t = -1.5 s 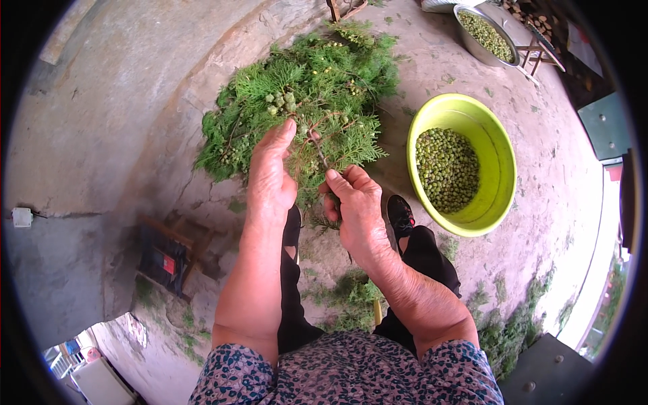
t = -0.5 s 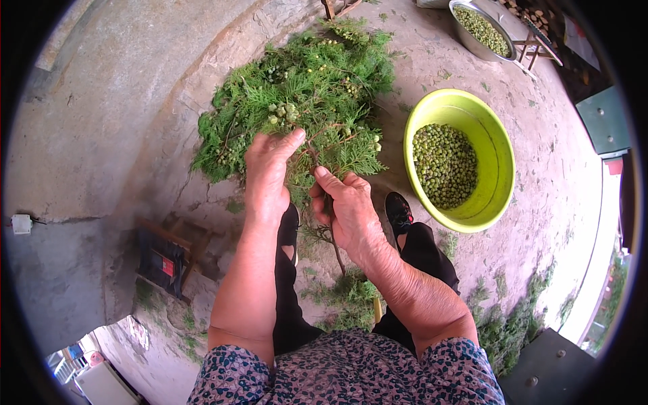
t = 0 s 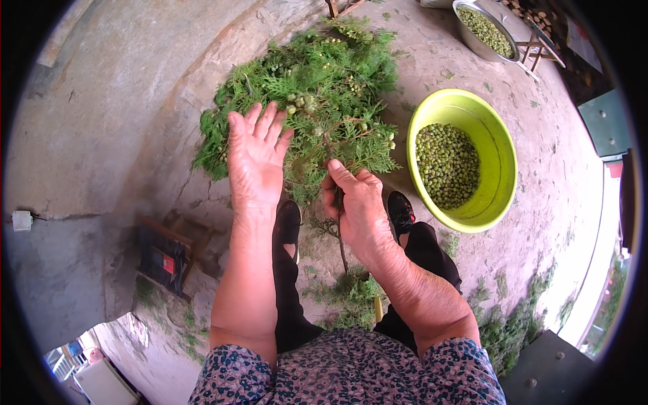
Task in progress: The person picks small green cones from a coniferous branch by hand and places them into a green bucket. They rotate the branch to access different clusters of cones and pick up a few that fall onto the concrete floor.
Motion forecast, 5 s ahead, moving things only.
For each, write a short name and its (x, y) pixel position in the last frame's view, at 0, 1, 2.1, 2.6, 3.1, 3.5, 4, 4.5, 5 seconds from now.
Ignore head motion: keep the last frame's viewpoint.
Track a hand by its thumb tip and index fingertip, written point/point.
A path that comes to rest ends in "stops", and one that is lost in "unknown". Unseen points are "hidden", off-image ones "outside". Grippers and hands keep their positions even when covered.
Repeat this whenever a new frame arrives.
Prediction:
conifer branch with green cones: (325, 140) (344, 129) (346, 128) (350, 127) (350, 126) stops
left hand: (230, 116)/(260, 104) (275, 132)/(266, 95) (270, 134)/(257, 135) (269, 136)/(254, 137) (268, 137)/(255, 136) (276, 138)/(263, 137) stops
right hand: (334, 161)/(339, 177) (353, 151)/(356, 168) (355, 151)/(358, 166) (357, 150)/(359, 165) (357, 150)/(359, 164) (359, 145)/(351, 152) (351, 152)/(349, 149) (349, 149)/(345, 150) (351, 144)/(348, 156)

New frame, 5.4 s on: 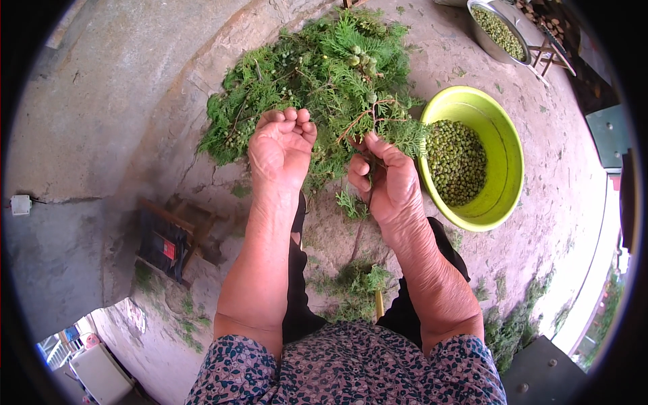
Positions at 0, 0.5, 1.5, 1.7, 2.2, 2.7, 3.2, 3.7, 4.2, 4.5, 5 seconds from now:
left hand: (292, 122)/(278, 121) (292, 122)/(278, 121) (313, 130)/(304, 122) (321, 131)/(312, 123) (322, 133)/(315, 124) unknown

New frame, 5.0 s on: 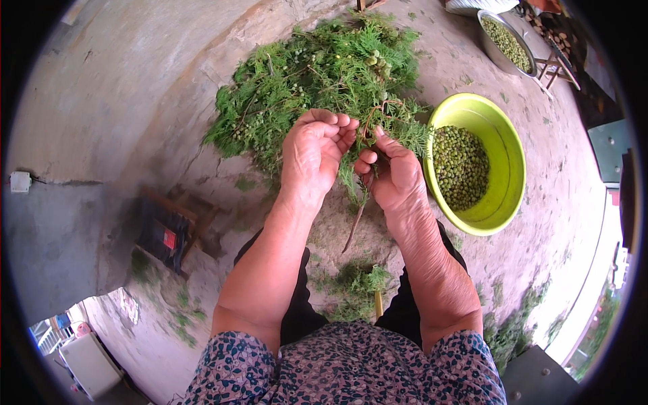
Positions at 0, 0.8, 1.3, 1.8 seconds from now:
conifer branch with green cones: (383, 107) (360, 108) (368, 125) (365, 163)
left hand: (334, 127)/(331, 119) (302, 134)/(296, 124) (281, 163)/(272, 155) (253, 210)/(248, 204)
right hand: (379, 128)/(374, 135) (360, 131)/(355, 134) (369, 149)/(367, 152) (376, 178)/(373, 179)

